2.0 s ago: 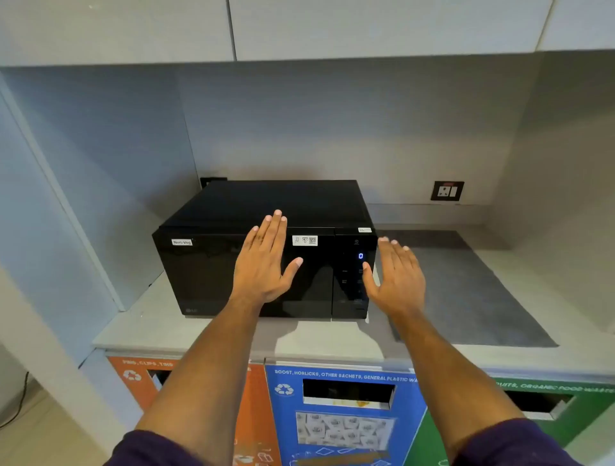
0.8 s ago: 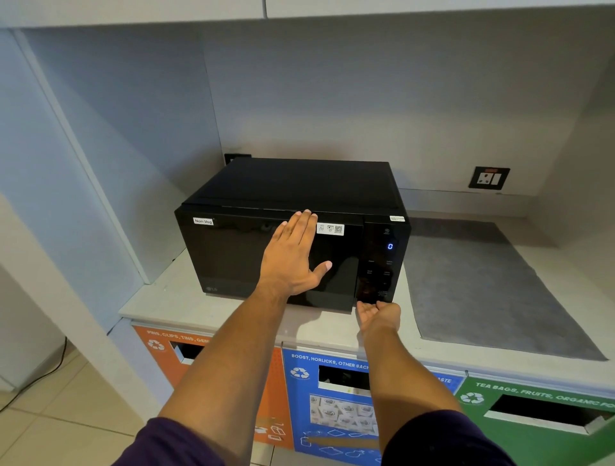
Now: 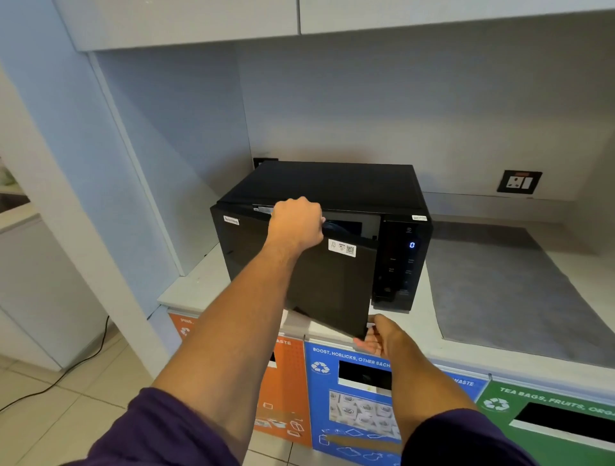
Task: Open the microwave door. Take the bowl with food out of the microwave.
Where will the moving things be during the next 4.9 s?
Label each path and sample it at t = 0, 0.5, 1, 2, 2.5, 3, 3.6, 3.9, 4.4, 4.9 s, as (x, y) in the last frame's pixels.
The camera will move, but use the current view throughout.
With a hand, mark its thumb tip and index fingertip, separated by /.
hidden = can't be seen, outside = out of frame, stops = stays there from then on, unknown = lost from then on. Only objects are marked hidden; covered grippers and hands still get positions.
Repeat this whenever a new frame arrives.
black microwave door: (294, 271) (279, 292) (232, 319) (149, 307) (191, 266) stops
small glass bowl of yellow food: hidden (308, 236) (308, 236) (308, 236) (308, 236) (308, 236) (306, 239) (304, 244) (313, 264) (367, 297)
left hand: (322, 220)/(307, 223) (274, 233)/(261, 229) (226, 237)/(224, 235) (210, 238)/(205, 241) (258, 236)/(260, 250) (285, 225)/(285, 235) (292, 226)/(289, 229) (285, 228)/(284, 233) (288, 253)/(303, 260) (344, 283)/(355, 295)
right hand: (366, 318)/(358, 328) (329, 351)/(324, 354) (256, 367)/(247, 367) (193, 364)/(189, 368) (286, 271)/(304, 262) (317, 226)/(333, 230) (312, 228)/(328, 230) (312, 232)/(323, 233) (324, 250)/(328, 253) (389, 284)/(385, 284)

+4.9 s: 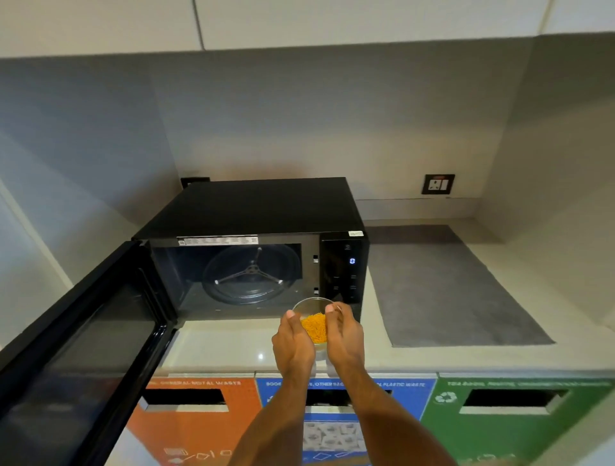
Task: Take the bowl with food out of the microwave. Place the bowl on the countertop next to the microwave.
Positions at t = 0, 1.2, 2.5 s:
small glass bowl of yellow food: (315, 324) (433, 283) (435, 270)
left hand: (289, 312)/(303, 320) (421, 288)/(418, 286) (431, 299)/(406, 269)
right hand: (335, 307)/(332, 306) (447, 284)/(447, 282) (440, 293)/(464, 270)

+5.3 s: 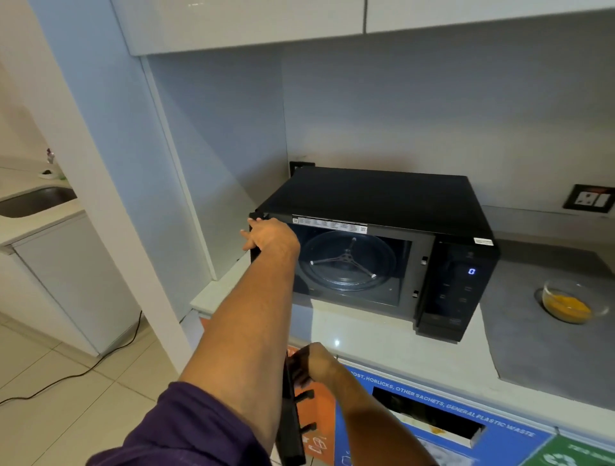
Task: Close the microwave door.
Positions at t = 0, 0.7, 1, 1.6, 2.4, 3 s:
black microwave door: (277, 331) (327, 293) (328, 281) (334, 273) stops
left hand: (271, 247)/(261, 219) (331, 232)/(287, 218) (344, 221)/(307, 207) (395, 229)/(380, 209) (409, 241)/(379, 209) (403, 242)/(384, 206)
right hand: (299, 366)/(292, 376) (409, 359)/(406, 370) (462, 291)/(458, 290) (429, 266)/(423, 242) (431, 250)/(454, 232) (468, 249)/(484, 227)

